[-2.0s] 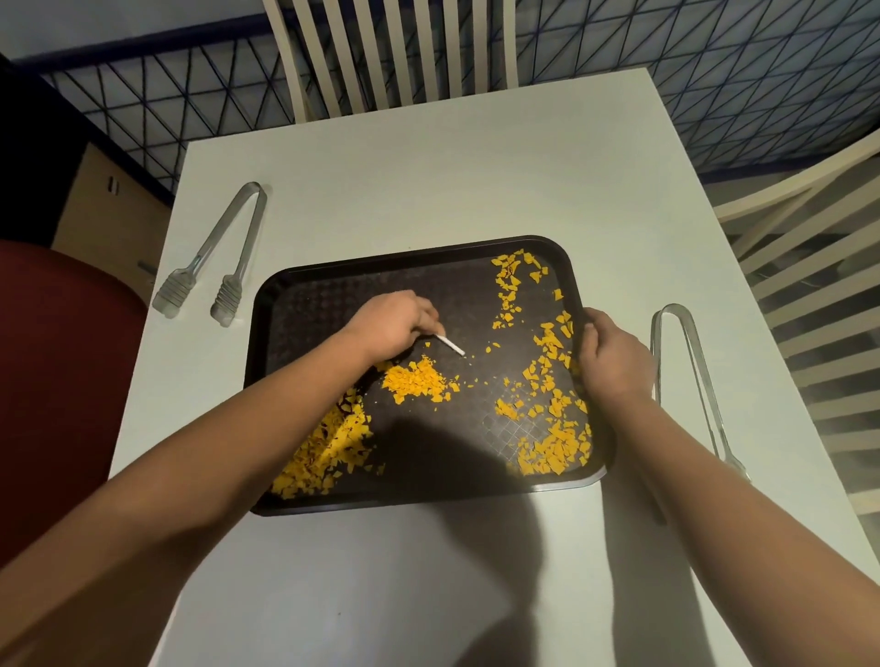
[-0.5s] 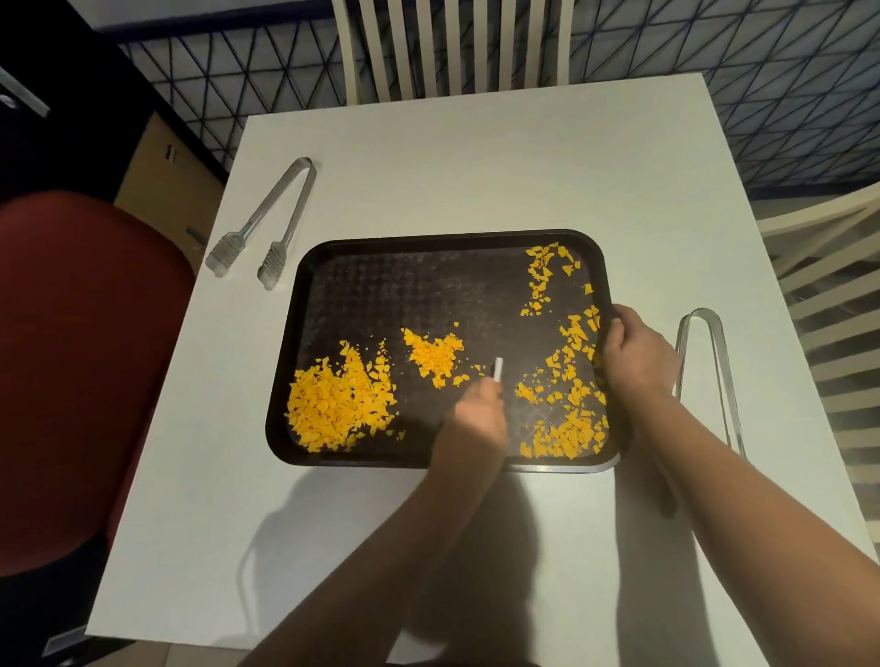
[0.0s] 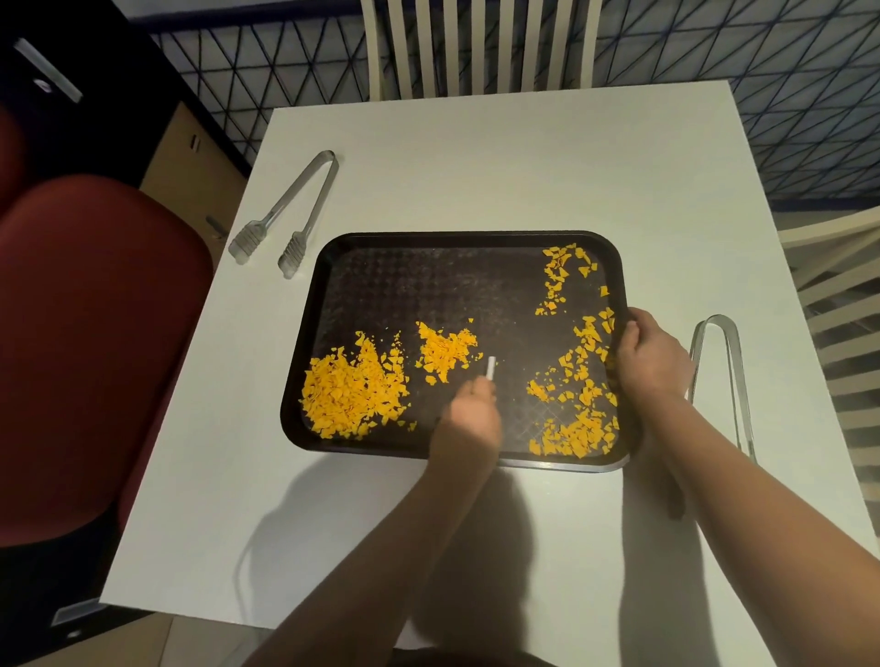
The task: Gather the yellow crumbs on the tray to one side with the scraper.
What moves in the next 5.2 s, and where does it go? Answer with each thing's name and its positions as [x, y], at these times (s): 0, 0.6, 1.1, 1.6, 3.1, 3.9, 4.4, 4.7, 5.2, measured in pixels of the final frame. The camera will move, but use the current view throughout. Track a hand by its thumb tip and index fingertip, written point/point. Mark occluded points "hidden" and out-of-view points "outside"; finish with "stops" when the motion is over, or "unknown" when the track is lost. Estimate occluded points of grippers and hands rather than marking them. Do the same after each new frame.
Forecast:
small white scraper: [491, 370] [509, 354] [454, 358] [433, 334] [500, 308] [484, 318] [409, 360] [493, 354] [407, 303]
yellow crumbs: [445, 351] [395, 374] [390, 375] [368, 383] [362, 385] [362, 385] [351, 388] [333, 391] [333, 391]
left hand: [481, 396]/[483, 384] [500, 375]/[499, 371] [463, 376]/[461, 367] [440, 361]/[436, 348] [503, 332]/[502, 327] [488, 346]/[488, 339] [415, 385]/[413, 374] [488, 379]/[488, 374] [394, 319]/[394, 303]

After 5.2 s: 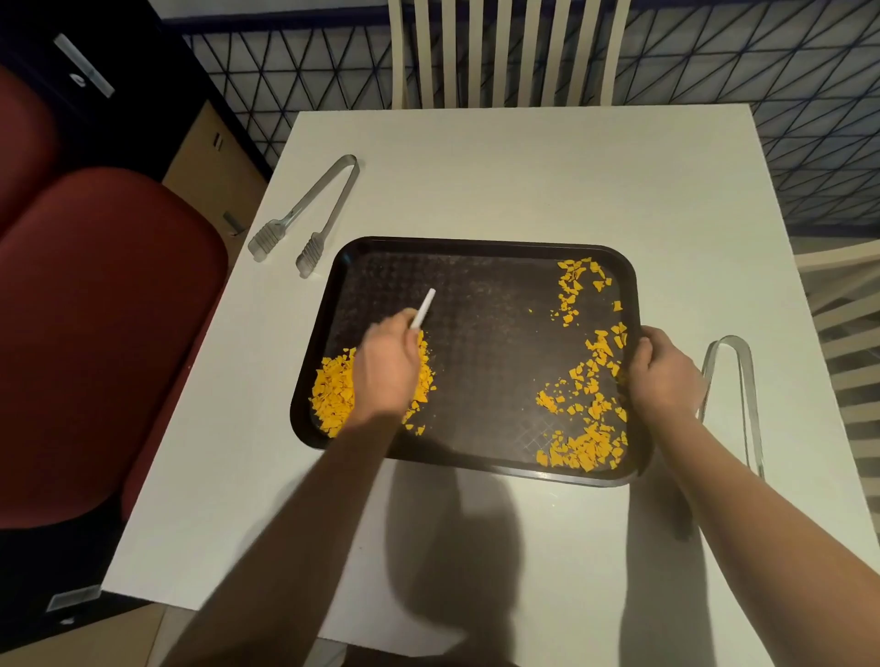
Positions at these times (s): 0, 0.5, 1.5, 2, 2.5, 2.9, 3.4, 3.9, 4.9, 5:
small white scraper: [424, 308] [422, 308] [500, 284] [569, 261] [593, 306] [572, 272] [604, 320] [491, 275] [541, 270] [570, 285]
yellow crumbs: [342, 388] [342, 388] [342, 388] [342, 388] [614, 355] [591, 376] [593, 379] [585, 389] stops
left hand: [410, 323]/[410, 307] [401, 305]/[410, 303] [482, 282]/[490, 274] [540, 265]/[555, 255] [566, 298]/[587, 295] [546, 275]/[557, 269] [576, 300]/[599, 300] [475, 286]/[480, 276] [528, 282]/[534, 275] [545, 293]/[554, 285]
right hand: [649, 336]/[642, 328] [649, 337]/[643, 329] [650, 319]/[640, 307] [646, 320]/[636, 302] [650, 320]/[639, 304] stops

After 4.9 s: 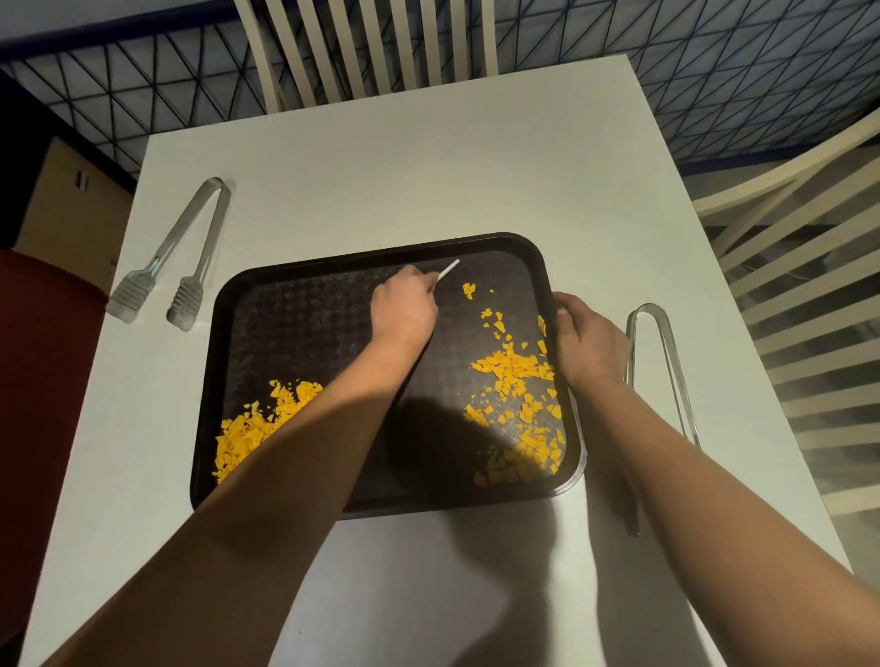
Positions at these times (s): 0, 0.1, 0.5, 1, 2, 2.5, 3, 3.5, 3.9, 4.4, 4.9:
small white scraper: [445, 271] [478, 281] [512, 337] [533, 355] [470, 402] [505, 375] [505, 368] [425, 358] [476, 407] [473, 432] [525, 392]
yellow crumbs: [516, 392] [517, 395] [518, 394] [521, 406] [481, 392] [461, 394] [409, 407] [398, 394] [405, 407] stops
left hand: [433, 287]/[440, 277] [453, 295]/[463, 283] [476, 330]/[502, 319] [500, 340]/[531, 336] [455, 434]/[466, 428] [502, 403]/[501, 389] [503, 393]/[499, 383] [431, 388]/[423, 359] [468, 434]/[466, 424] [457, 465]/[460, 459] [512, 417]/[513, 408]
right hand: [567, 307]/[552, 291] [567, 307]/[552, 291] [567, 308]/[551, 292] [567, 307]/[552, 291] [570, 354]/[561, 328] stops

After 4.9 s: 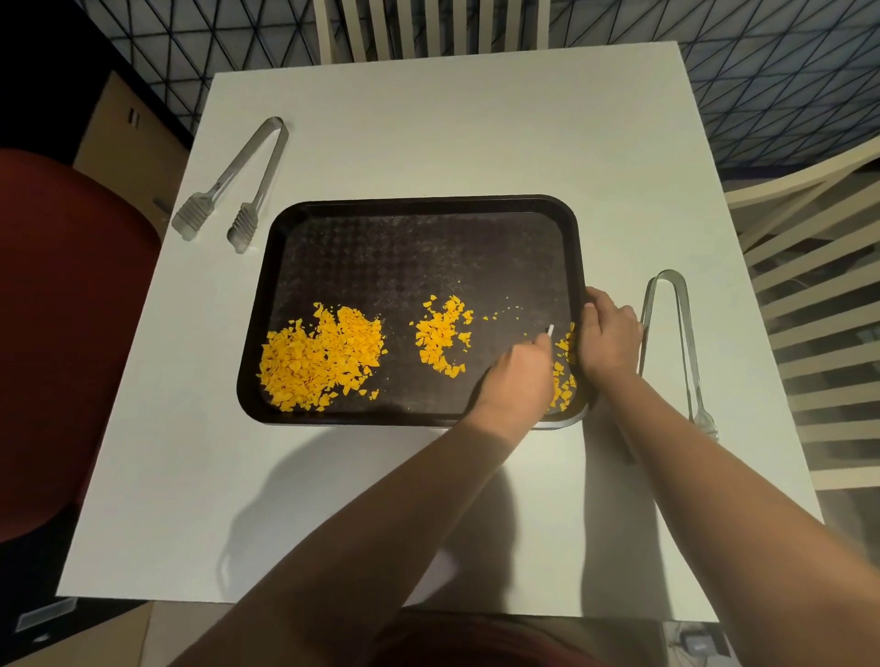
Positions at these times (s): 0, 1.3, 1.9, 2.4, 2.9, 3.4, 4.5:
small white scraper: [549, 331] [527, 311] [530, 302] [497, 295] [436, 264] [447, 273] [430, 304]
left hand: [534, 352]/[535, 347] [518, 340]/[518, 330] [522, 333]/[521, 324] [492, 322]/[491, 313] [418, 272]/[426, 265] [428, 265]/[438, 264] [415, 283]/[426, 281]

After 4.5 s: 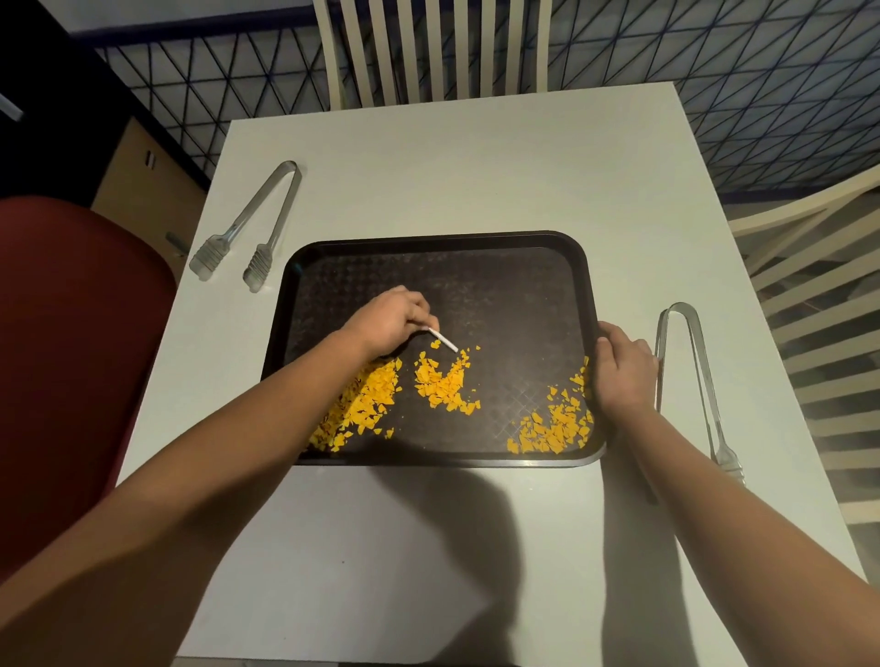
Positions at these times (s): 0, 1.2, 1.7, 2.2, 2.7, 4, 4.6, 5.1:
small white scraper: [443, 340] [452, 333] [469, 345] [491, 392] [478, 393] [483, 367] [462, 356] [400, 371]
yellow crumbs: [443, 382] [443, 382] [444, 384] [346, 395] [436, 384] [347, 398] [347, 398] [336, 398]
left hand: [428, 320]/[439, 317] [432, 327]/[445, 327] [454, 329]/[467, 330] [472, 392]/[479, 389] [463, 408]/[469, 400] [479, 388]/[474, 381] [467, 382]/[463, 377] [404, 397]/[405, 391]

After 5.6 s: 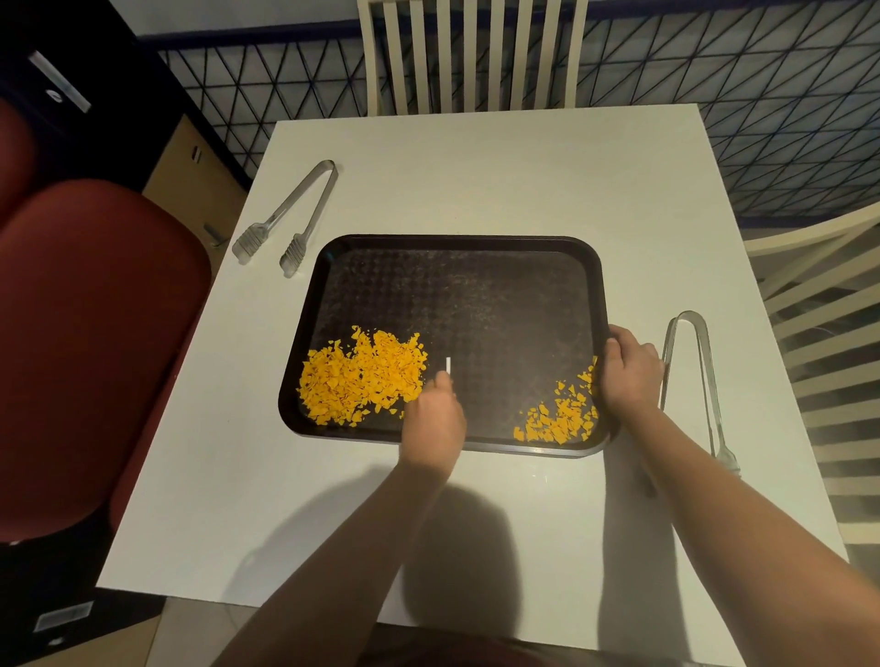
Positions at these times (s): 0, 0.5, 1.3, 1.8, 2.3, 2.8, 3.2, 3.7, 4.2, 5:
small white scraper: [448, 367] [497, 349] [571, 405] [572, 396] [586, 415] [578, 423] [545, 423] [544, 430] [543, 436] [589, 410]
yellow crumbs: [360, 377] [360, 377] [557, 422] [558, 421] [559, 427] [566, 420] [554, 415] [549, 413] [555, 412] [566, 423]
left hand: [441, 391]/[441, 386] [483, 360]/[489, 350] [540, 387]/[552, 395] [544, 378]/[570, 375] [559, 391]/[584, 396] [560, 413]/[574, 408] [529, 404]/[526, 420] [524, 418]/[518, 430] [543, 417]/[534, 426] [580, 402]/[575, 418]

